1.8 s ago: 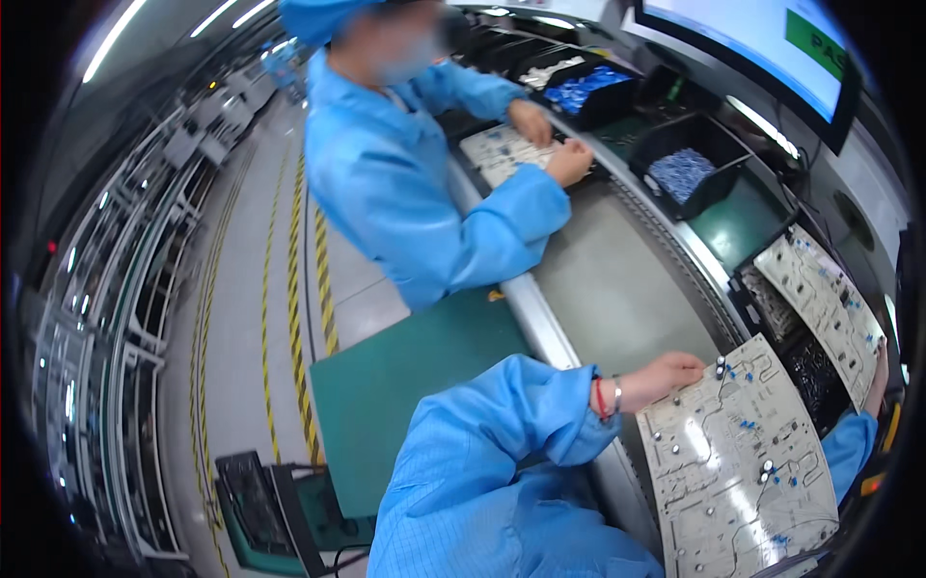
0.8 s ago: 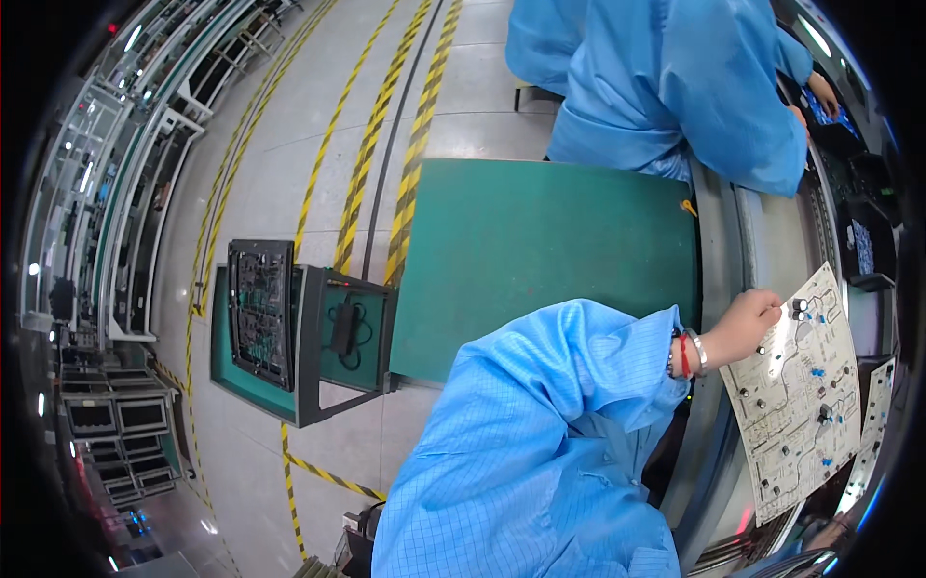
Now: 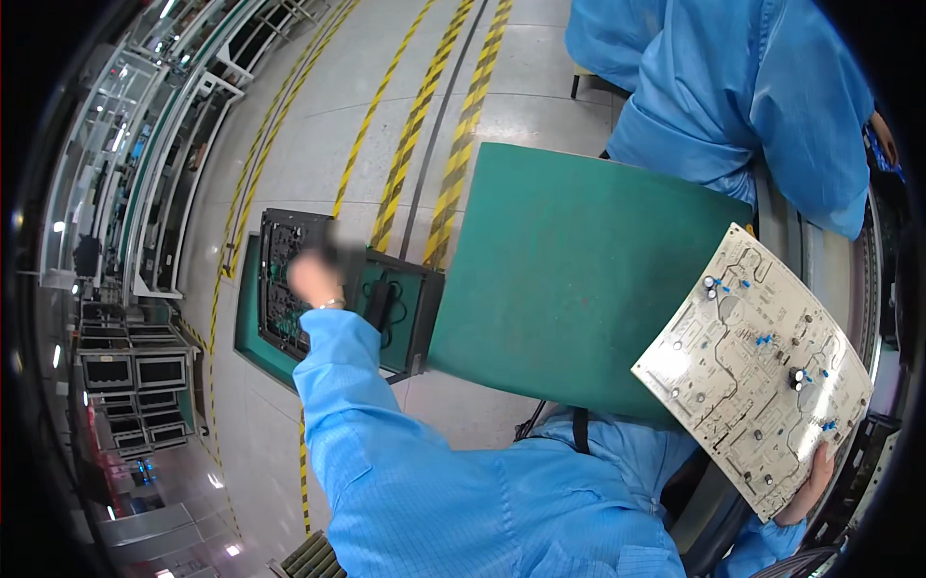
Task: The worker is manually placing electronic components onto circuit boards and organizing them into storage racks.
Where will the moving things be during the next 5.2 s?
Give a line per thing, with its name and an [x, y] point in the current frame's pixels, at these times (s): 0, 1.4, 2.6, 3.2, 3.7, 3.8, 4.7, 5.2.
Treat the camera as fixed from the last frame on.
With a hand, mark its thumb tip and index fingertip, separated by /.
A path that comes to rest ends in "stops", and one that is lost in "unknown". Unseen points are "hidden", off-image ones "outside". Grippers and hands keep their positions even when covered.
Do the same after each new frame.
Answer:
cream circuit board: [755, 368] [751, 403] [683, 322] [625, 293] [629, 283] [624, 279] [711, 333] [744, 493]
black board carrier tray: [294, 282] [647, 266] [695, 228] [695, 228] [654, 263] [658, 261] [773, 382] [758, 515]
left hand: [330, 269]/[317, 256] [643, 339]/[666, 330] [724, 323]/[728, 300] [541, 199]/[546, 182] [561, 245]/[548, 209] [563, 249]/[547, 208] [642, 260]/[651, 195] [784, 431]/[809, 411]
right hand: [827, 444]/[821, 421] [779, 500]/[787, 477] [675, 403]/[708, 364] [686, 339]/[698, 322] [687, 326]/[712, 307] [687, 324]/[717, 304] [749, 464]/[782, 447] [704, 570]/[717, 569]

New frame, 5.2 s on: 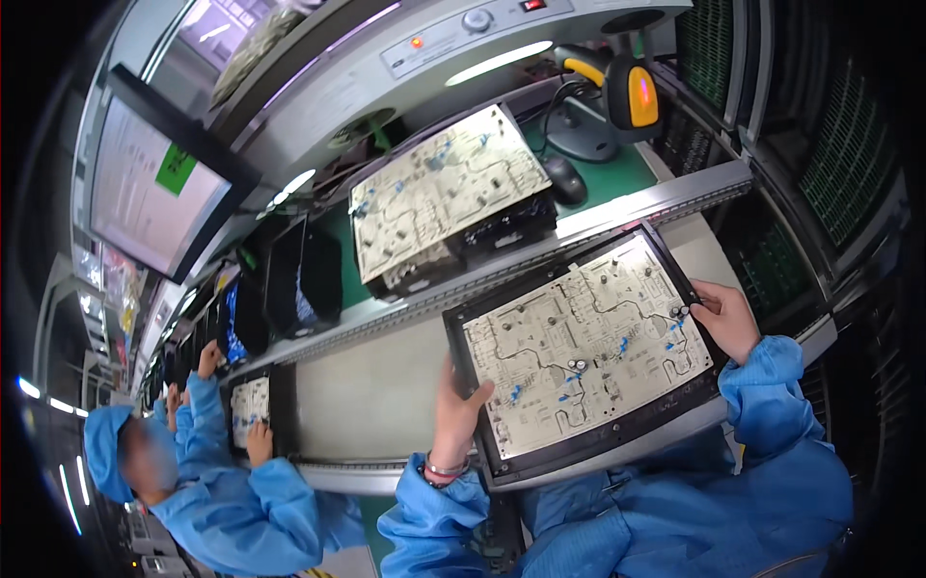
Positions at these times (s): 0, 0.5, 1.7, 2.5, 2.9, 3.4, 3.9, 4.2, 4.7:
left hand: [489, 390]/[458, 353] [504, 360]/[472, 323] [588, 326]/[578, 280] [488, 427]/[509, 406] [483, 452]/[502, 415] [478, 429]/[498, 399] [468, 341]/[469, 299] [458, 310]/[454, 293] [462, 311]/[463, 290]
right hand: [693, 313]/[683, 283] [707, 312]/[698, 282] [654, 235]/[655, 230] [608, 425]/[592, 408] [610, 406]/[597, 406] [696, 386]/[679, 371] [672, 351]/[664, 341] [575, 283]/[561, 269] [544, 273]/[553, 270]

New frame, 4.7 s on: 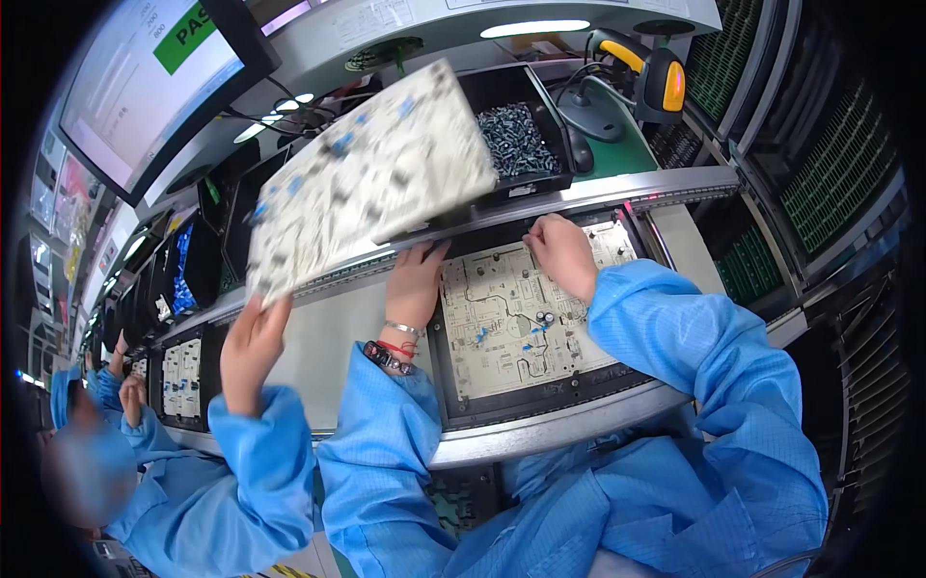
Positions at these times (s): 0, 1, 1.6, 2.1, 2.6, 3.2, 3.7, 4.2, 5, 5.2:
small white connector: hidden hidden hidden [403, 191] [481, 207] [586, 276] [577, 280] [586, 279] hidden hidden
small dark capacitor: hidden hidden [576, 171] [587, 329] [574, 336] [607, 318] stops
small dark capacitor: hidden hidden hidden hidden hidden hidden hidden [573, 141] [647, 306] [640, 310]
left hand: [438, 270]/[442, 247] [491, 274]/[481, 235] [405, 202]/[408, 200] [403, 182]/[402, 179] [476, 218]/[472, 197] [577, 293]/[584, 270] [577, 296]/[576, 272] [576, 290]/[584, 273] [424, 202]/[426, 194] [422, 198]/[422, 192]
right hand: [529, 238]/[537, 237] [493, 162]/[490, 158] [561, 187]/[550, 175] [580, 338]/[578, 332] [574, 344]/[571, 341] [522, 182]/[514, 179] [512, 162]/[509, 162] [561, 144]/[552, 140] [638, 323]/[637, 317] [634, 326]/[631, 320]

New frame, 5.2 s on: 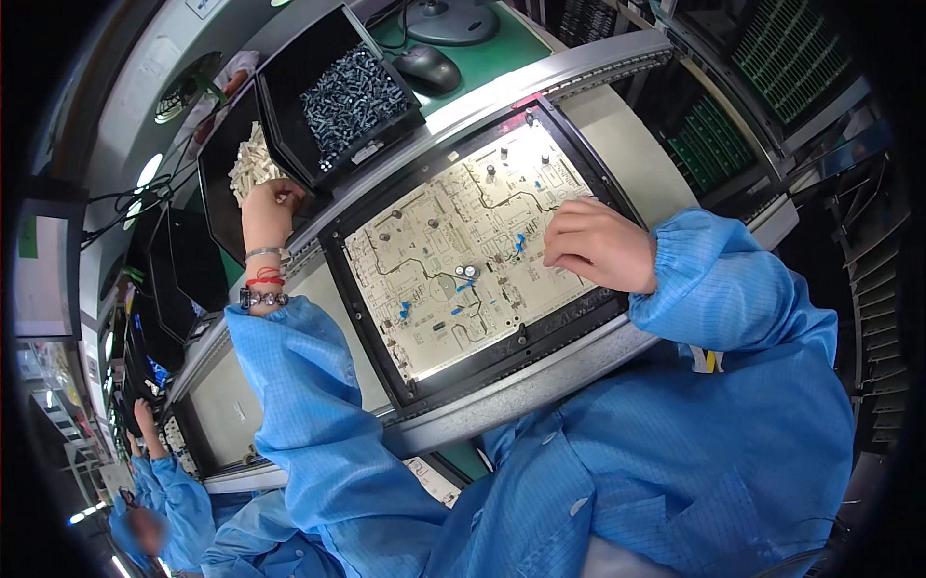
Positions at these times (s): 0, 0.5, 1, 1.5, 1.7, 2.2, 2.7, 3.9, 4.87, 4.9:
small white connector: [289, 194] [299, 201] [529, 193] [568, 173] [557, 176] [586, 183] [531, 202] [529, 197] hidden hidden
small dark capacitor: [547, 263] [570, 267] [570, 267] [570, 267] [570, 267] [570, 267] [570, 267] [570, 267] hidden hidden
left hand: [294, 193]/[293, 186] [280, 194]/[291, 178] [516, 200]/[516, 180] [549, 178]/[560, 168] [535, 176]/[544, 167] [576, 191]/[574, 169] [531, 213]/[521, 185] [513, 221]/[532, 204] [392, 509]/[373, 502] [385, 513]/[368, 510]
right hand: [562, 267]/[554, 262] [620, 164]/[606, 150] [595, 178]/[593, 173] [596, 188]/[589, 170] [599, 188]/[591, 169] [601, 191]/[601, 177] [594, 197]/[596, 176] [594, 195]/[593, 179] [358, 335]/[393, 320] [355, 329]/[396, 316]

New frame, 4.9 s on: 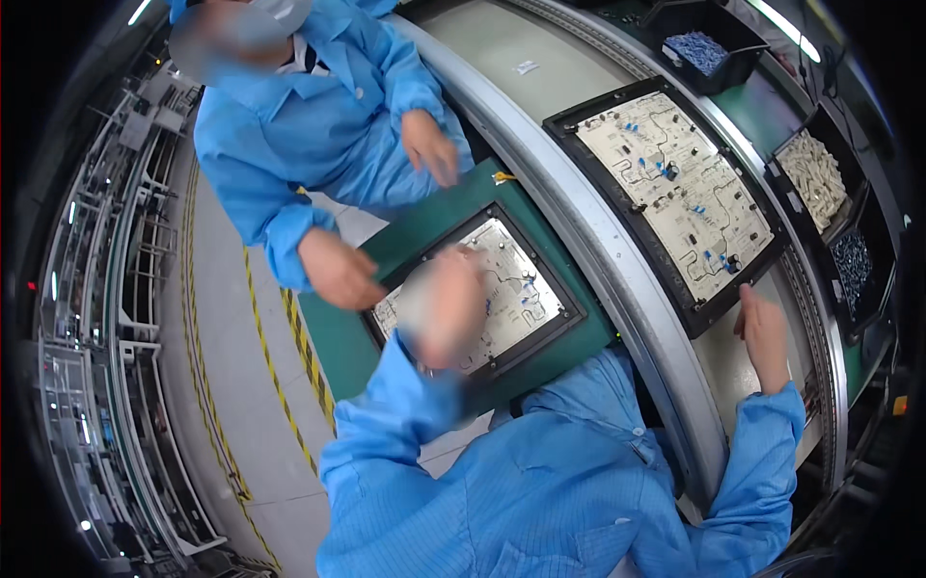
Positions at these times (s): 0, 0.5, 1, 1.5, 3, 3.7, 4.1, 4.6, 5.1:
cream circuit board: [470, 299] [474, 315] [480, 385] [739, 419] [788, 416] stops
black board carrier tray: [470, 305] [470, 313] [459, 352] [722, 403] [785, 419] stops
small white connector: hidden hidden hidden hidden hidden hidden [827, 274] [796, 335] [794, 338]
small dark capacitor: hidden hidden hidden hidden hidden hidden [843, 334] [756, 405] [751, 402]
left hand: [481, 280]/[483, 259] [429, 254]/[417, 246] [449, 418]/[413, 386] [699, 368]/[706, 308] [829, 295]/[843, 266] [826, 216]/[824, 213] [830, 275]/[829, 272] [795, 330]/[794, 330] [794, 334]/[794, 332]
right hand: [743, 290]/[740, 321] [755, 305]/[738, 326] [612, 388]/[613, 357] [800, 461]/[789, 446] [837, 295]/[842, 278] [837, 293]/[837, 289] [849, 349]/[850, 339] [757, 418]/[762, 410] [752, 417]/[757, 410]

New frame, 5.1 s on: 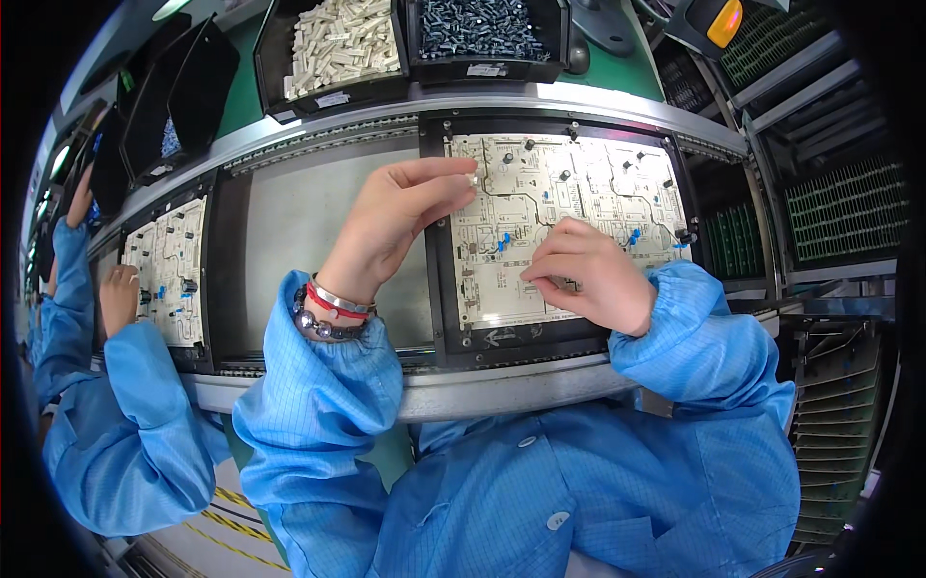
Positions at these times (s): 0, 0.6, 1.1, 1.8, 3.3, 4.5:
small white connector: [473, 178] [490, 178] [571, 203] hidden hidden hidden
small white connector: hidden hidden hidden hidden [363, 40] [628, 204]
small dark capacitor: [524, 279] [504, 278] [487, 277] [487, 277] [487, 277] hidden
small dark capacitor: hidden hidden hidden outside [634, 269] [634, 269]
left hand: [461, 182]/[471, 170] [477, 185]/[484, 170] [566, 219]/[571, 190] [530, 141]/[537, 130] [361, 40]/[363, 32] [624, 215]/[634, 189]
right hand: [543, 287]/[536, 278] [550, 279]/[528, 257] [502, 44]/[493, 41] [528, 12]/[515, 1] [668, 247]/[665, 222] [691, 231]/[689, 214]

